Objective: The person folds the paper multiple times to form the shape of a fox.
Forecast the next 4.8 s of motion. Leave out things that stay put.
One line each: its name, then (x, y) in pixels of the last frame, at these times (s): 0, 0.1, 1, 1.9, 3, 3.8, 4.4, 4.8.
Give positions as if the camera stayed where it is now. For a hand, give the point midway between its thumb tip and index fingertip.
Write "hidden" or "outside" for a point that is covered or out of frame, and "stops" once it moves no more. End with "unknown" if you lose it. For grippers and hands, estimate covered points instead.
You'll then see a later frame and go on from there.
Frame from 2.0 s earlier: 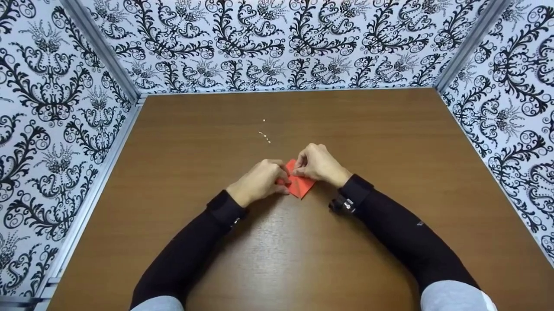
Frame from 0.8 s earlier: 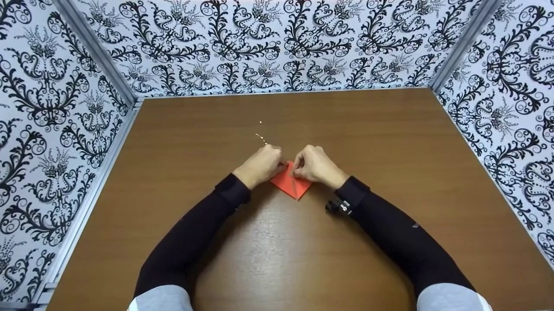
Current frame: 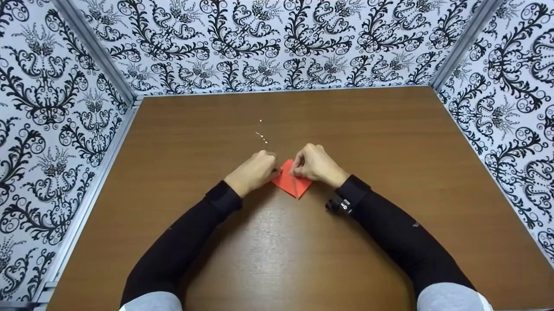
left hand: (278, 175) (276, 178) (267, 190) (287, 193) (295, 202) stops
right hand: (293, 175) (293, 175) (292, 175) (294, 175) (294, 171) (288, 163) (289, 163) (292, 159)

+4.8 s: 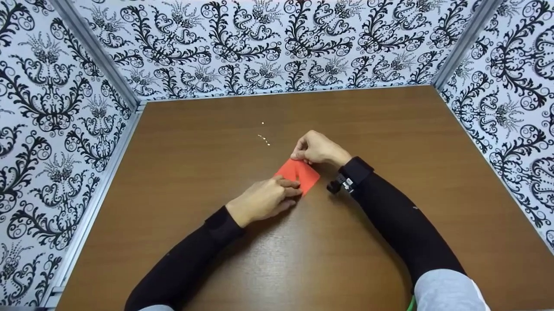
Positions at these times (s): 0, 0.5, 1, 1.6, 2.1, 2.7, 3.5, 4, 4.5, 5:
orange folded origami paper: (298, 177) (301, 164) (301, 150) (298, 135) (295, 137) (296, 153) stops
left hand: (299, 200) (290, 177) (278, 156) (266, 148) (262, 146) (261, 148) (263, 149) (266, 152) (272, 155) (288, 161)
right hand: (295, 161) (300, 149) (304, 134) (304, 126) (304, 139) (304, 168) (310, 153) (307, 154) (307, 159) (308, 160)

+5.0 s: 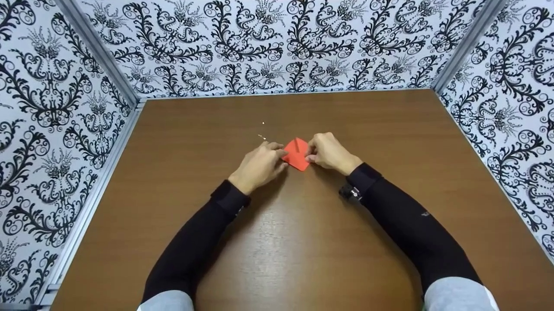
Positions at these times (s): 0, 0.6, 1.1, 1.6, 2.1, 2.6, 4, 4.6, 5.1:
left hand: (289, 162) (299, 167) (298, 169) (282, 159) (277, 155) (289, 161) (293, 175) stops

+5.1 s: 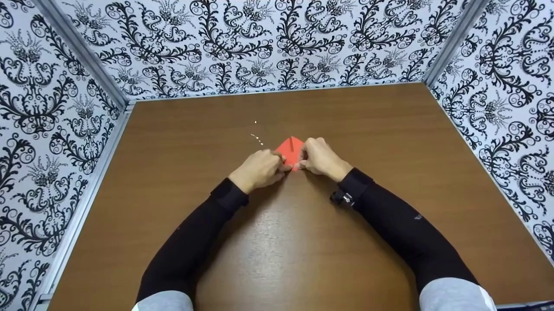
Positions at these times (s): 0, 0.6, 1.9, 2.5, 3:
left hand: (284, 176) (286, 175) (287, 174) (288, 172) (285, 163)
right hand: (299, 168) (304, 161) (316, 148) (319, 145) (323, 144)

